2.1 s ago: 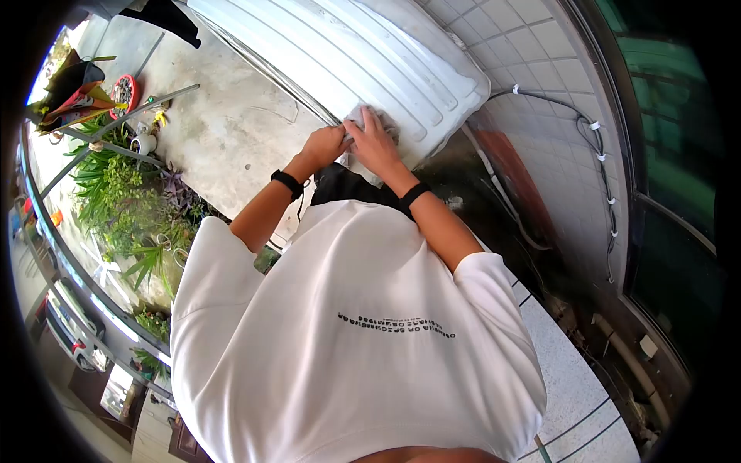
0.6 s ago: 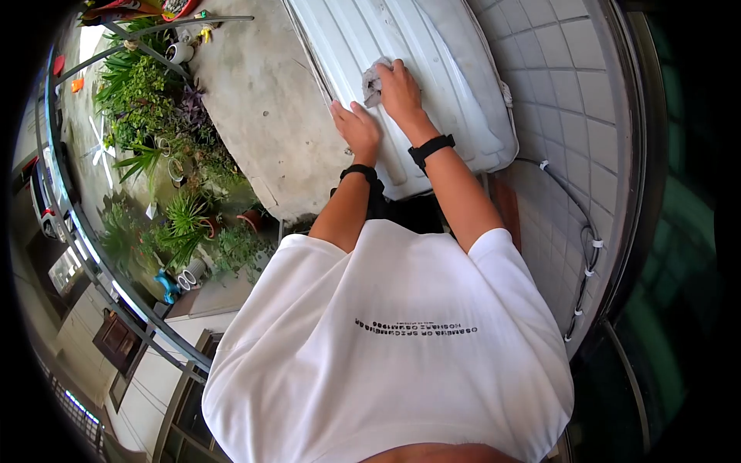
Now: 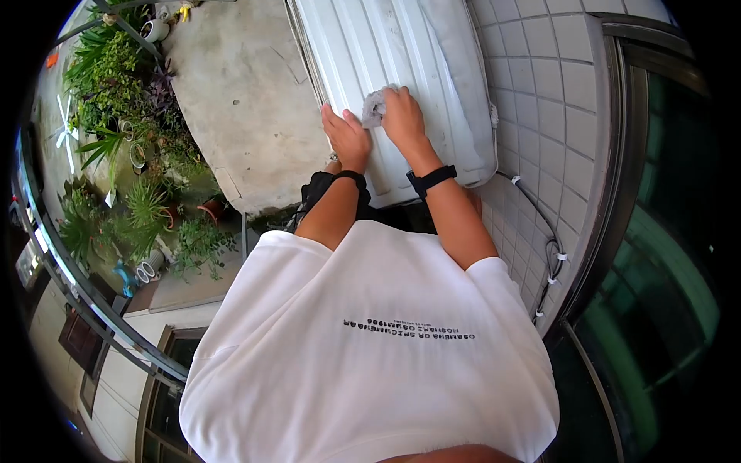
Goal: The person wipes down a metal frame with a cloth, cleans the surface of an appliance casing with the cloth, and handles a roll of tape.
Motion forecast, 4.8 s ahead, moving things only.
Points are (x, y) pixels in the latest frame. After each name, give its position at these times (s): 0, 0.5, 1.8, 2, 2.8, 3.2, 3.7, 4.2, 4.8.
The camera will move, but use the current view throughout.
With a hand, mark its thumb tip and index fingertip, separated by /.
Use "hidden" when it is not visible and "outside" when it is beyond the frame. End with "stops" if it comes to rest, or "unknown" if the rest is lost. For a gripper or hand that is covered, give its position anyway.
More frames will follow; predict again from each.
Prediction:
gray cleaning cloth: (377, 108) (369, 72) (389, 170) (388, 158) (385, 122) (402, 155) (397, 180) (384, 162) (379, 79)
left hand: (348, 112)/(326, 106) (345, 113)/(323, 106) (338, 127)/(332, 130) (338, 132)/(333, 132) (326, 151)/(334, 151) (377, 188)/(359, 168) (400, 207)/(401, 163) (377, 170)/(395, 155) (394, 80)/(384, 67)
right hand: (389, 111)/(388, 99) (377, 77)/(381, 60) (395, 183)/(394, 156) (393, 167)/(392, 145) (386, 137)/(372, 108) (402, 174)/(394, 155) (397, 174)/(394, 151) (483, 183)/(497, 169) (483, 181)/(505, 169)

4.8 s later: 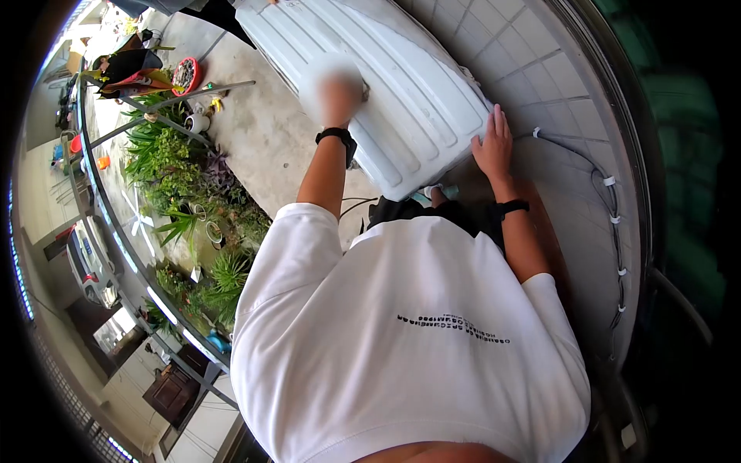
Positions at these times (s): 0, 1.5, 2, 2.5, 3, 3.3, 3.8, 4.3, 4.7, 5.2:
gray cleaning cloth: (351, 90) (458, 123) (399, 49) (450, 90) (468, 105) (446, 93) (443, 120) (452, 121) (463, 123) (459, 131)
left hand: (360, 85)/(352, 80) (467, 134)/(482, 121) (395, 52)/(392, 43) (450, 93)/(455, 84) (463, 111)/(474, 93) (464, 105)/(471, 89) (454, 134)/(468, 115) (484, 137)/(484, 121) (486, 141)/(491, 133) (486, 147)/(490, 139)
right hand: (479, 134)/(493, 112) (484, 132)/(497, 116) (488, 136)/(497, 116) (499, 146)/(500, 123) (502, 143)/(504, 121) (496, 134)/(502, 118) (495, 132)/(500, 120) stops

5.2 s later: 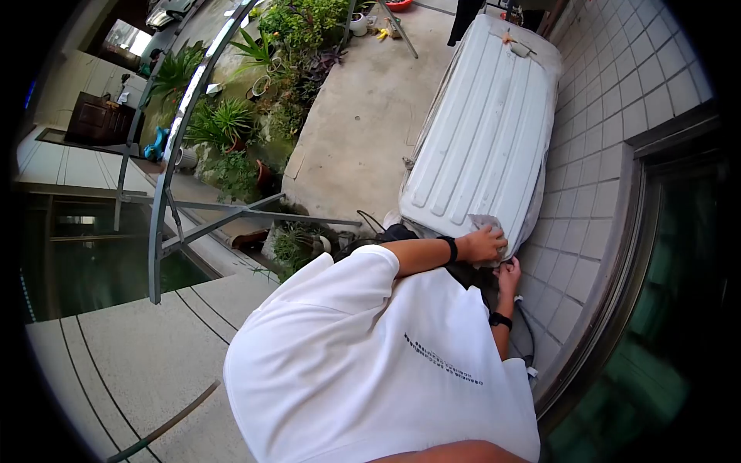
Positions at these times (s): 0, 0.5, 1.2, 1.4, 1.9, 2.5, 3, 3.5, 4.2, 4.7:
gray cleaning cloth: (489, 231) (496, 235) (437, 210) (423, 206) (462, 222) (428, 214) (451, 223) (507, 237) (486, 237) (464, 223)
left hand: (490, 260)/(496, 259) (506, 264)/(511, 255) (435, 232)/(451, 232) (419, 227)/(436, 225) (468, 243)/(478, 238) (438, 226)/(441, 217) (446, 235)/(464, 229) (507, 253)/(510, 245) (495, 255)/(500, 246) (467, 236)/(479, 229)

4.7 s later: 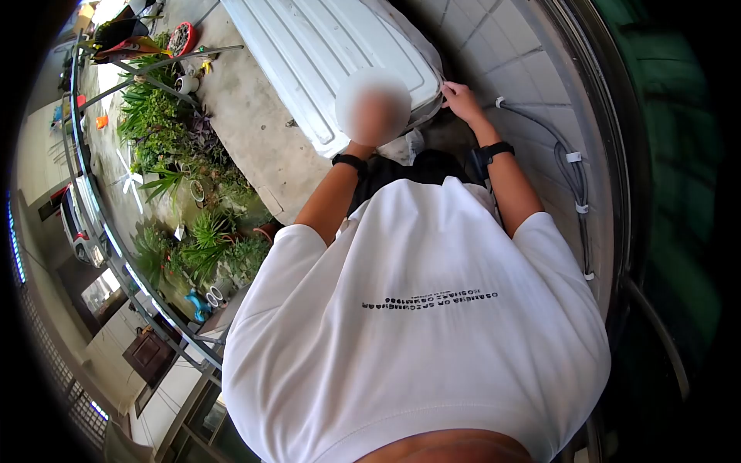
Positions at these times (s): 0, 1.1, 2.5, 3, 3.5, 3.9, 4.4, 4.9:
gray cleaning cloth: (374, 106) (356, 126) (319, 128) (319, 141) (344, 108) (343, 92) (345, 85) (349, 62)
left hand: (391, 111)/(390, 96) (369, 134)/(365, 122) (324, 169)/(329, 162) (282, 164)/(286, 158) (293, 153)/(294, 138) (246, 187)/(243, 169) (330, 145)/(318, 139) (341, 147)/(313, 140)
right hand: (441, 86)/(440, 84) (365, 144)/(359, 130) (324, 137)/(301, 130) (316, 128)/(309, 117) (345, 111)/(351, 83) (337, 107)/(340, 73) (357, 95)/(343, 64) (354, 70)/(341, 39)

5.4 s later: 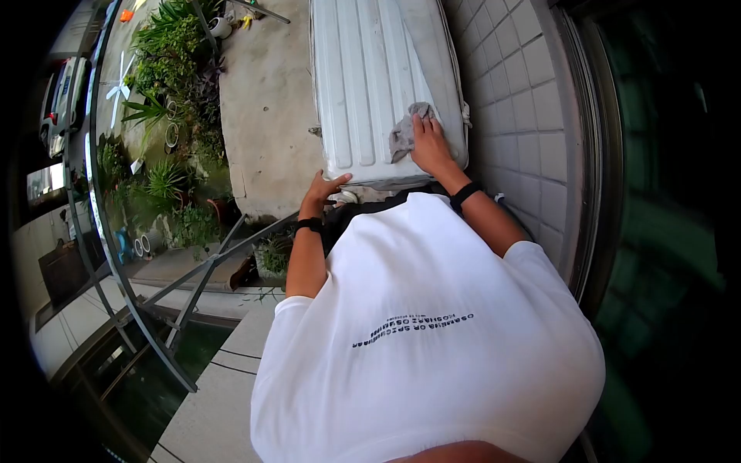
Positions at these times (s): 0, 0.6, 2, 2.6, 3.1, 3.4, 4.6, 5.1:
gray cleaning cloth: (409, 131) (424, 91) (419, 80) (355, 156) (329, 143) (327, 152) (338, 147) (325, 120)
left hand: (350, 177)/(323, 171) (351, 175)/(340, 170) (332, 167)/(315, 143) (320, 180)/(306, 157) (321, 181)/(321, 166) (315, 177)/(292, 152) (331, 170)/(326, 137) (310, 160)/(315, 130)
right hand: (415, 144)/(416, 115) (421, 103)/(439, 75) (422, 88)/(417, 73) (364, 176)/(338, 151) (345, 151)/(310, 141) (335, 151)/(309, 140) (341, 173)/(322, 147) (314, 136)/(327, 105)

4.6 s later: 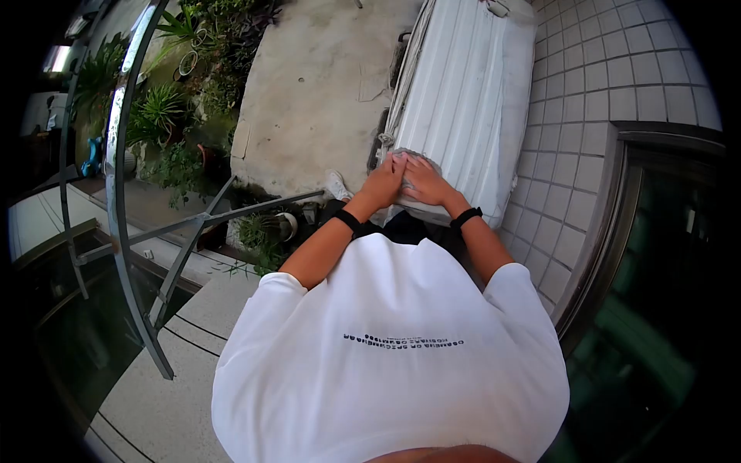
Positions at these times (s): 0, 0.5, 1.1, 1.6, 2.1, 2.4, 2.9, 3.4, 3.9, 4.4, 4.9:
gray cleaning cloth: (410, 169) (406, 137) (419, 120) (432, 71) (442, 52) (438, 95) (444, 37) (458, 52) (445, 106) (467, 17) (464, 23)
left hand: (392, 186)/(403, 154) (375, 167)/(391, 140) (383, 152)/(404, 122) (401, 84)/(403, 74) (428, 44)/(440, 40) (418, 96)/(437, 96) (411, 29)/(440, 32) (428, 54)/(454, 57) (417, 101)/(438, 107) (441, 9)/(456, 14) (443, 15)/(460, 22)
right hand: (402, 193)/(395, 161) (388, 145)/(416, 124) (403, 124)/(421, 100) (415, 70)/(434, 54) (433, 55)/(451, 56) (426, 100)/(447, 99) (440, 47)/(447, 47) (440, 50)/(461, 62) (433, 99)/(444, 113) (452, 11)/(466, 15) (451, 20)/(464, 26)

